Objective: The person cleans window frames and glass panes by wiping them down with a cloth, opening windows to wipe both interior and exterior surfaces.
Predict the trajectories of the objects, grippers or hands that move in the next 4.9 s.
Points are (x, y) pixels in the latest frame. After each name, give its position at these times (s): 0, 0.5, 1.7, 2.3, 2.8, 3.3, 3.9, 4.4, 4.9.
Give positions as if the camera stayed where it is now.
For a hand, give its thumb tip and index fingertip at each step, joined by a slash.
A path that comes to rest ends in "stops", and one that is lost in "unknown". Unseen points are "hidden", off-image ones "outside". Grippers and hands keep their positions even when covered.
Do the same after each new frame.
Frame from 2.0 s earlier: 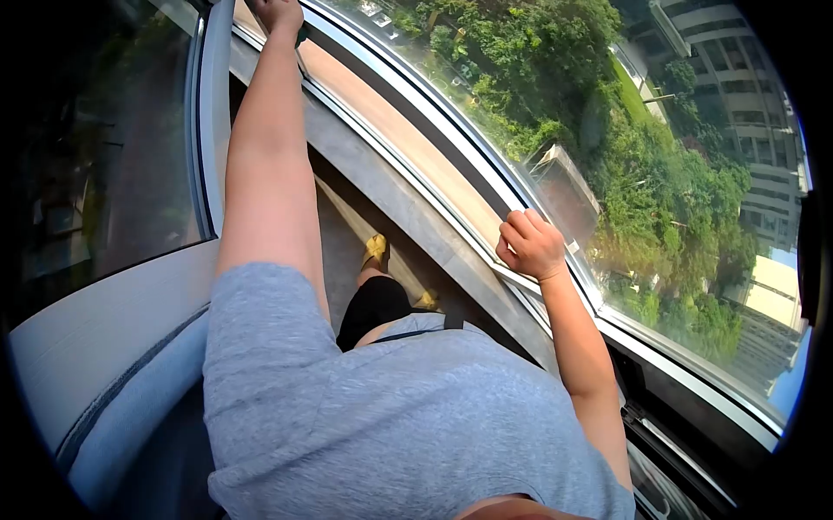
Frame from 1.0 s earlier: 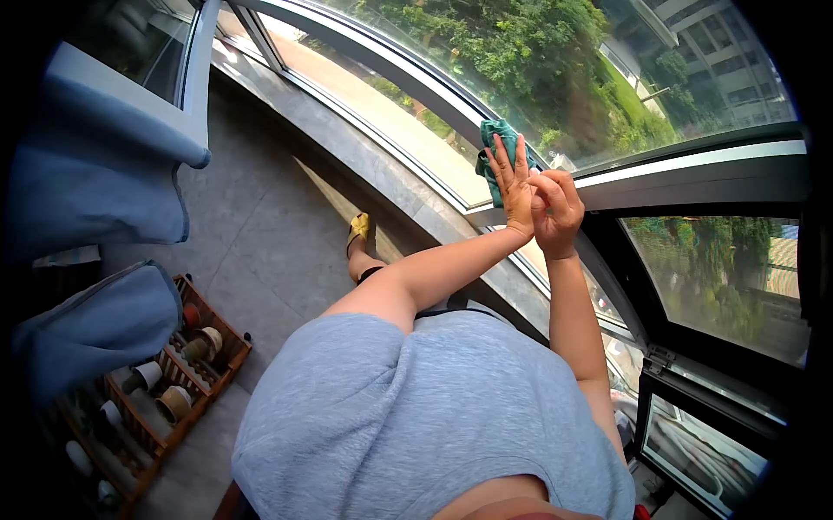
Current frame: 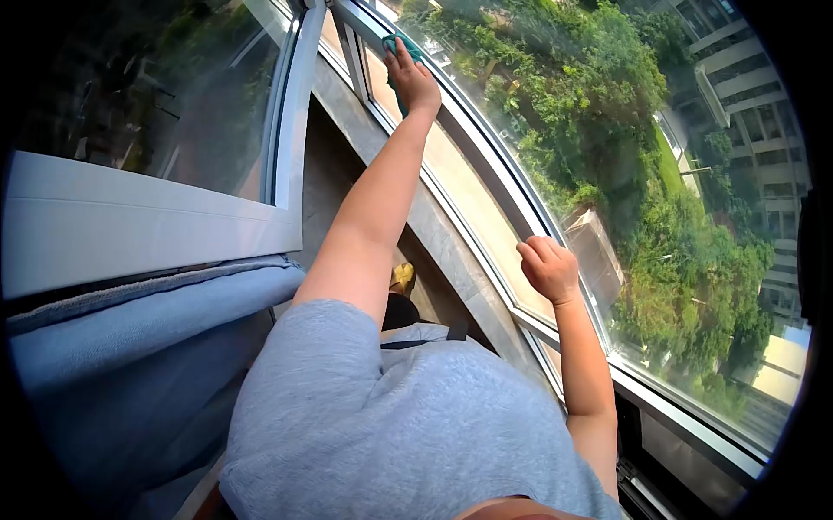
teal cleaning cloth: (398, 58) hidden (593, 356) (578, 367) (531, 345) (558, 318) (445, 163) (396, 81) (370, 70)
left hand: (418, 64)/(394, 39) (361, 20)/(351, 3) (597, 377)/(608, 357) (557, 381)/(578, 363) (520, 328)/(535, 323) (547, 296)/(562, 288) (449, 146)/(451, 128) (373, 60)/(377, 47) (362, 67)/(363, 60)
right hand: (528, 252)/(524, 248) (526, 251)/(527, 247) (589, 418)/(587, 416) (559, 397)/(553, 395) (523, 376)/(542, 351) (572, 346)/(570, 336) (490, 191)/(477, 176) (475, 185)/(469, 176) (471, 188)/(466, 179)

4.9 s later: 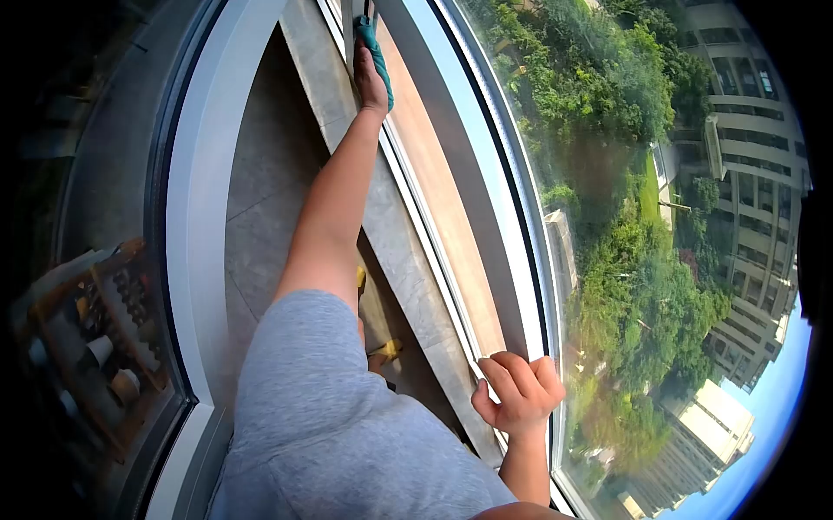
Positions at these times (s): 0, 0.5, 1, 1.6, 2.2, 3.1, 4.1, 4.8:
teal cleaning cloth: (376, 55) (374, 101) (411, 187) (467, 324) (517, 415) (522, 432) (475, 279) (448, 198)
left hand: (364, 48)/(369, 34) (362, 94)/(366, 94) (410, 194)/(404, 186) (462, 323)/(455, 312) (516, 415)/(511, 395) (523, 437)/(521, 415) (493, 290)/(486, 252) (448, 211)/(437, 180)
right hand: (489, 374)/(487, 363) (479, 382)/(485, 367) (472, 388)/(479, 365) (470, 459)/(469, 453) (470, 483)/(469, 479) (468, 482)/(468, 479) (526, 425)/(513, 420) (515, 421)/(510, 415)

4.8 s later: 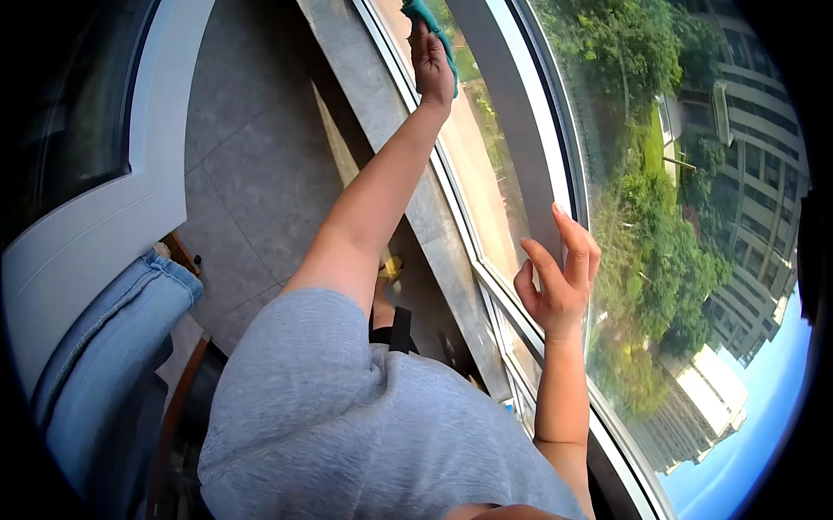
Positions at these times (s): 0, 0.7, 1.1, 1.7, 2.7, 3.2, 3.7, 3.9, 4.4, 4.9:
teal cleaning cloth: (433, 29) (528, 298) (460, 115) (405, 35) (503, 265) (407, 23) (432, 108) (439, 138) (452, 197) (472, 259)
left hand: (434, 38)/(421, 14) (532, 305)/(519, 278) (471, 131)/(454, 104) (395, 10)/outside (502, 249)/(489, 232) (397, 0)/outside (372, 7)/(367, 8) (390, 49)/(380, 44) (467, 219)/(453, 198) (468, 275)/(479, 260)
right hand: (536, 263)/(529, 243) (540, 263)/(535, 253) (541, 263)/(535, 247) (538, 265)/(532, 245) (536, 270)/(532, 263) (534, 266)/(531, 245) (531, 277)/(529, 256) (525, 277)/(532, 260) (529, 263)/(531, 238) (525, 271)/(531, 258)

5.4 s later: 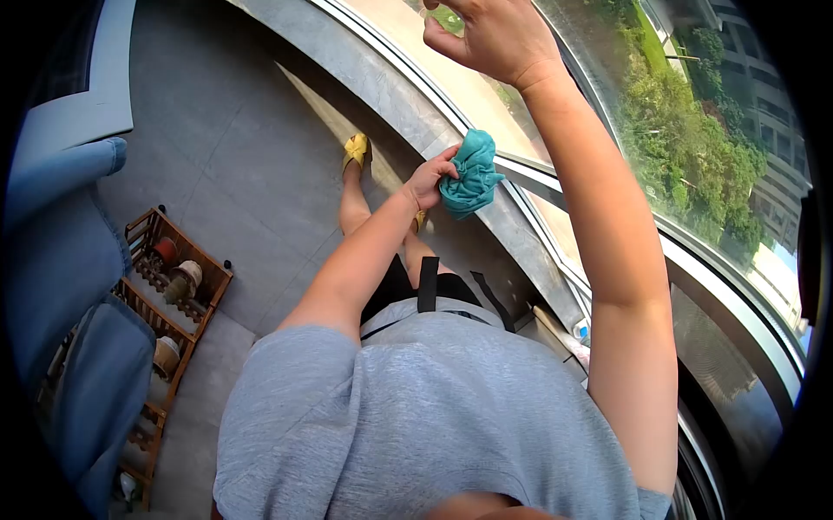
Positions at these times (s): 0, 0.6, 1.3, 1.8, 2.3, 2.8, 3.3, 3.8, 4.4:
teal cleaning cloth: (471, 174) (347, 205) (481, 270) (495, 292) (448, 225) (453, 241) (424, 240) (402, 238) (424, 272)
left hand: (456, 177)/(477, 147) (303, 202)/(315, 137) (471, 265)/(469, 174) (467, 288)/(470, 234) (331, 229)/(326, 168) (305, 251)/(298, 182) (327, 281)/(317, 245) (409, 199)/(419, 165) (445, 272)/(428, 196)
right hand: (433, 21)/(444, 6) (404, 41)/(408, 34) (548, 255)/(533, 229) (620, 258)/(599, 228) (599, 187)/(574, 167) (627, 193)/(610, 169) (590, 180)/(564, 150) (395, 276)/(416, 198) (496, 220)/(451, 193)

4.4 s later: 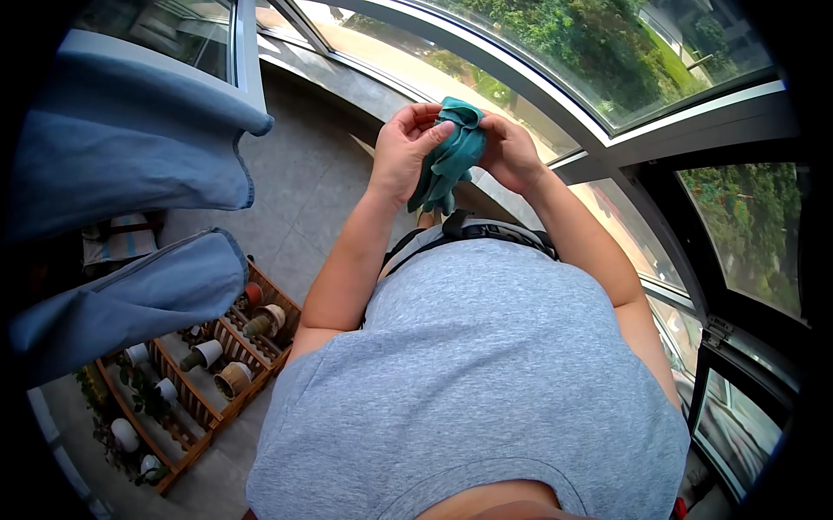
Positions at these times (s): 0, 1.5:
teal cleaning cloth: (450, 153) (423, 143)
left hand: (450, 125)/(440, 106) (301, 117)/(299, 119)
right hand: (481, 119)/(455, 112) (550, 107)/(541, 113)

